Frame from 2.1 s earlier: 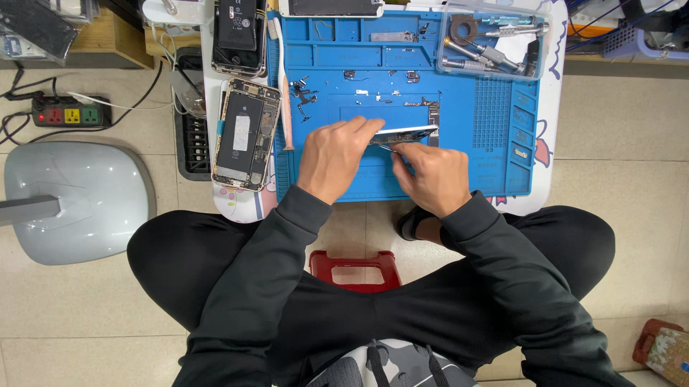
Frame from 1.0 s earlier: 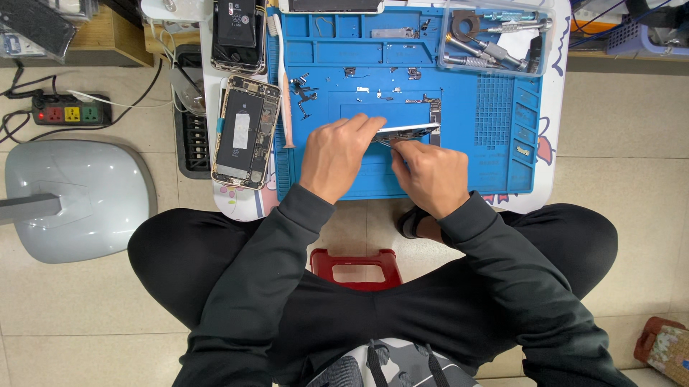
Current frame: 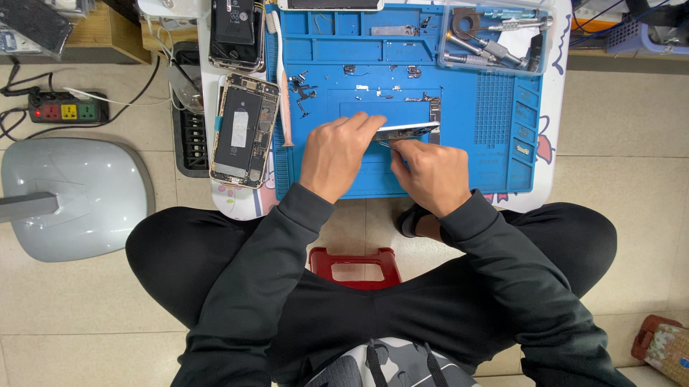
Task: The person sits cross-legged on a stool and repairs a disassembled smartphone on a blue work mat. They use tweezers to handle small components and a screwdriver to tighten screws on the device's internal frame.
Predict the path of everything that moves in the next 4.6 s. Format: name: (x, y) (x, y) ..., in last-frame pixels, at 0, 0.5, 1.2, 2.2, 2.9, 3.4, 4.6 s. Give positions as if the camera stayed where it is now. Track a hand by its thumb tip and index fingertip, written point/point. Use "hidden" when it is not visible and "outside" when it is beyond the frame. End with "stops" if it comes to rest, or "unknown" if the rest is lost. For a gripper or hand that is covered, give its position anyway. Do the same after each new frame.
curved metal tweezers: (397, 152) (395, 149) (404, 156) (510, 141) (476, 71) (438, 24) (434, 32)
left hand: (362, 130)/(381, 122) (362, 129)/(381, 123) (362, 130)/(381, 123) (362, 129)/(380, 120) (392, 137)/(379, 118) (401, 122)/(381, 122) (409, 135)/(377, 124)
right hand: (394, 150)/(396, 148) (394, 149)/(396, 151) (394, 153)/(396, 151) (493, 118)/(507, 112) (443, 74)/(444, 61) (414, 31)/(416, 33) (412, 37)/(415, 40)

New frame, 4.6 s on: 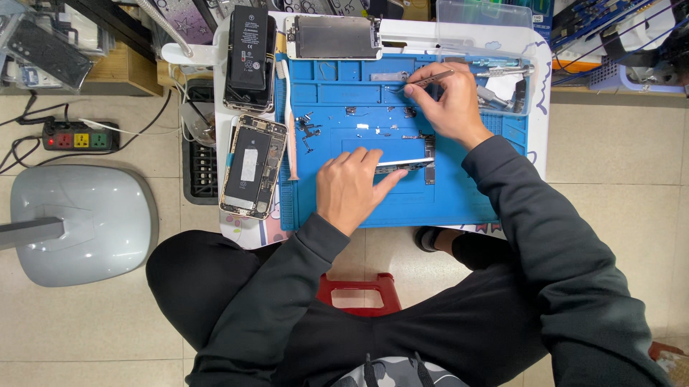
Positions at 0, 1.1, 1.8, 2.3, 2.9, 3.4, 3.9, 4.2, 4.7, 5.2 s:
curved metal tweezers: (426, 81) (460, 98) (453, 144) (447, 148) (456, 152) (442, 172) (441, 173) (441, 172) (440, 163) (443, 156)
left hand: (405, 173)/(376, 161) (396, 162)/(384, 141) (391, 157)/(395, 155) stops
right hand: (407, 85)/(409, 87) (437, 100)/(437, 99) (431, 148)/(426, 147) (423, 150)/(419, 152) (433, 155)/(432, 154) (419, 167)/(417, 170) (418, 167)/(415, 172) (419, 166)/(416, 171) (420, 159)/(418, 160) (421, 154)/(419, 153)

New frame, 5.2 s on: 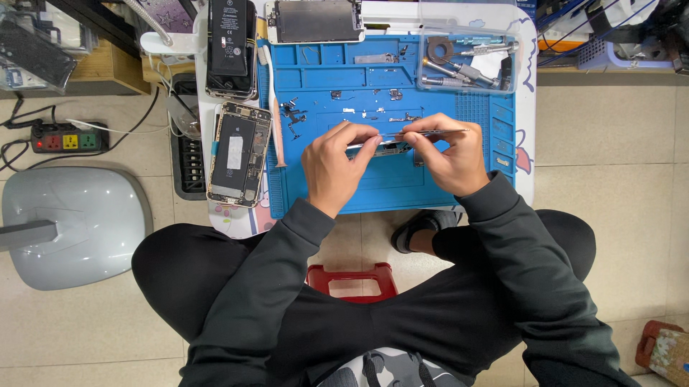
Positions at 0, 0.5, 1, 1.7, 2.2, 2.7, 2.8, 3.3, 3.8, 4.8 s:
curved metal tweezers: (427, 132) (441, 141) (398, 160) (394, 159) (393, 160) (394, 161) (394, 161) (392, 161) (393, 160) (502, 113)
left hand: (375, 138)/(377, 135) (360, 164)/(369, 129) (355, 155)/(367, 132) (352, 143)/(364, 138) (353, 143)/(365, 139) (354, 143)/(364, 139) (354, 143)/(364, 139) (354, 142)/(365, 140) (353, 143)/(365, 139) (334, 149)/(365, 133)
right hand: (406, 131)/(404, 130) (419, 134)/(417, 133) (389, 158)/(386, 155) (385, 158)/(382, 155) (384, 158)/(382, 157) (384, 157)/(382, 156) (384, 158)/(381, 157) (383, 158)/(381, 156) (384, 157)/(382, 156) (509, 112)/(499, 99)

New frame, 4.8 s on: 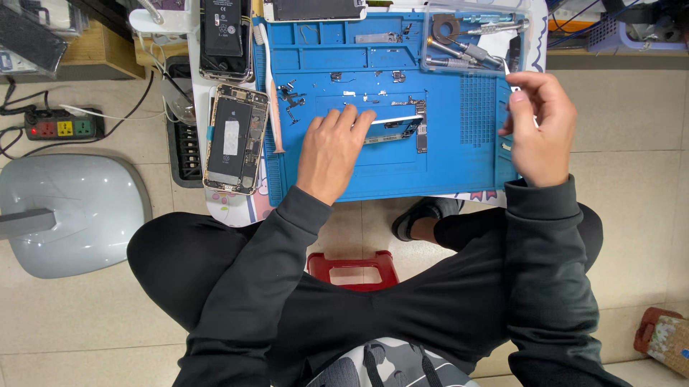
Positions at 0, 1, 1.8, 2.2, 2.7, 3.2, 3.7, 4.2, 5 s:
curved metal tweezers: (515, 91) (485, 136) (476, 128) stops
silver precision screwdriver: (477, 53) (477, 53) (484, 40) (487, 36) (397, 115) (382, 119) stops
left hand: (333, 135)/(366, 118) (351, 126)/(373, 114) (354, 145)/(363, 122) (349, 136)/(359, 124) (355, 141)/(362, 119) stops
right hand: (518, 94)/(507, 81) (479, 122)/(498, 120) (498, 43)/(502, 40) (511, 23)/(496, 30) (384, 113)/(390, 118) (376, 115)/(381, 123) stops

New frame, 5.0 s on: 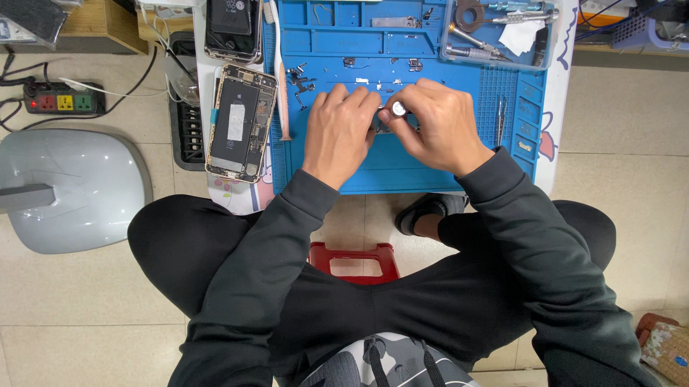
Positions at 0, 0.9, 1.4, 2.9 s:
silver precision screwdriver: (397, 111) (396, 113) (379, 112) hidden
left hand: (367, 130)/(374, 107) (367, 129)/(373, 108) (368, 127)/(366, 112) (365, 126)/(361, 117)
right hand: (390, 106)/(393, 113) (389, 108)/(390, 113) (381, 107)/(378, 101) (374, 104)/(368, 92)

